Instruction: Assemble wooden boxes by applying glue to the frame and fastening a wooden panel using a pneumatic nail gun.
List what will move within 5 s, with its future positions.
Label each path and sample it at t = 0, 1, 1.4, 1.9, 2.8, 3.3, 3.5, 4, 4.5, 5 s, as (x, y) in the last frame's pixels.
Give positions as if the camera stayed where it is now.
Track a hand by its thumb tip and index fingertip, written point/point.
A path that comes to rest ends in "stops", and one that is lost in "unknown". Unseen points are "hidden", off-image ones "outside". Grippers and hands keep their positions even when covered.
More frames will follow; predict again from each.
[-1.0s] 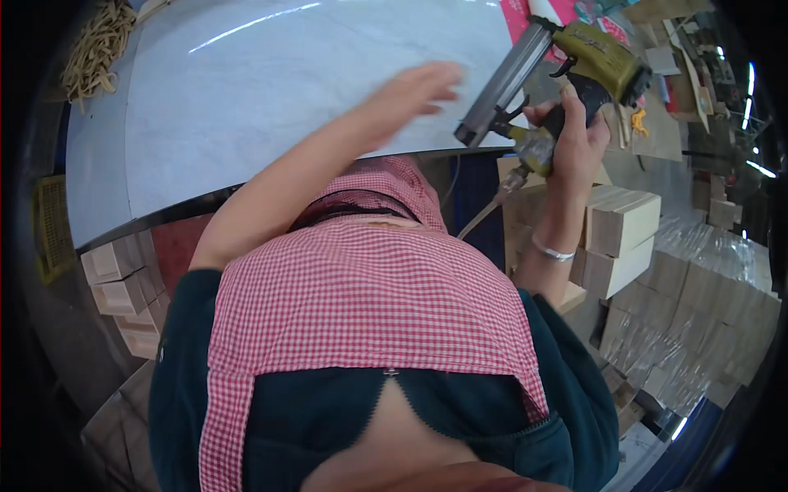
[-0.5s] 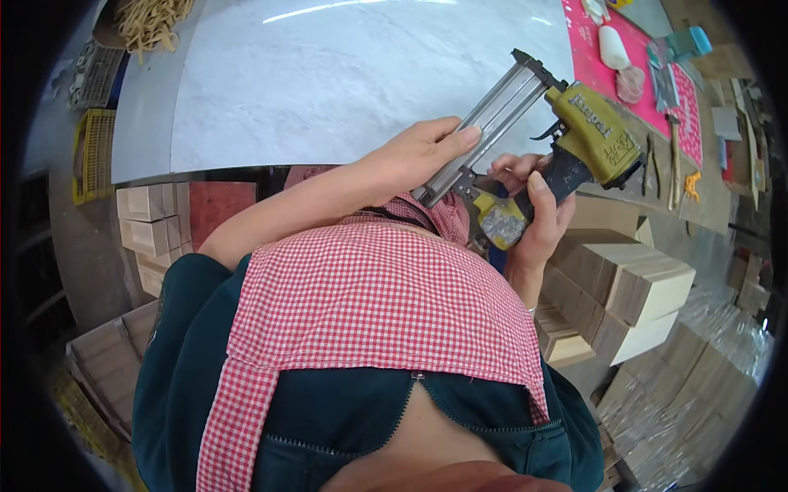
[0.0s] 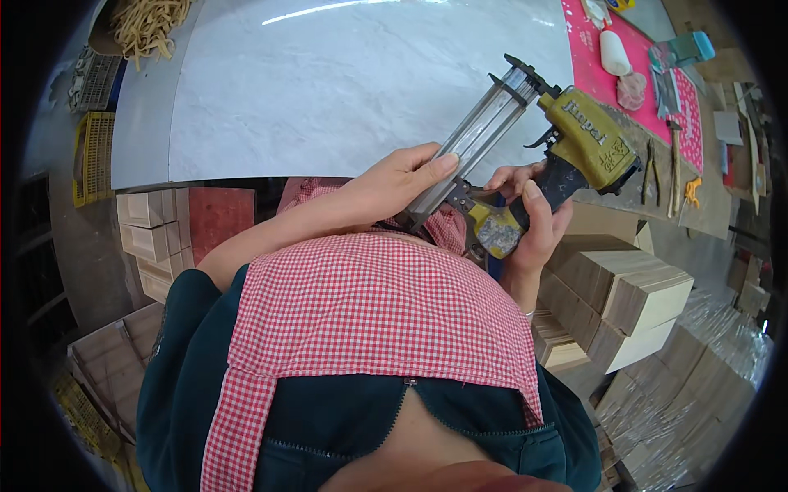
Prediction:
yellow-green pneumatic nail gun: (548, 148) (589, 152) (625, 135) (601, 132) stops
long grooved wooden plank: hidden hidden outside outside outside outside (345, 36) (354, 64) stops
left hand: (453, 161)/(447, 182) (454, 175)/(460, 166) (405, 131)/(413, 122) (273, 97)/(285, 93) outside outside (240, 65)/(244, 43) (225, 103)/(237, 52) outside outside
right hand: (529, 185)/(532, 171) (558, 177)/(565, 162) (613, 172)/(627, 164) (586, 29)/(591, 27) outside (538, 27)/(533, 6) (541, 75)/(534, 48) outside outside (585, 36)/(587, 22)

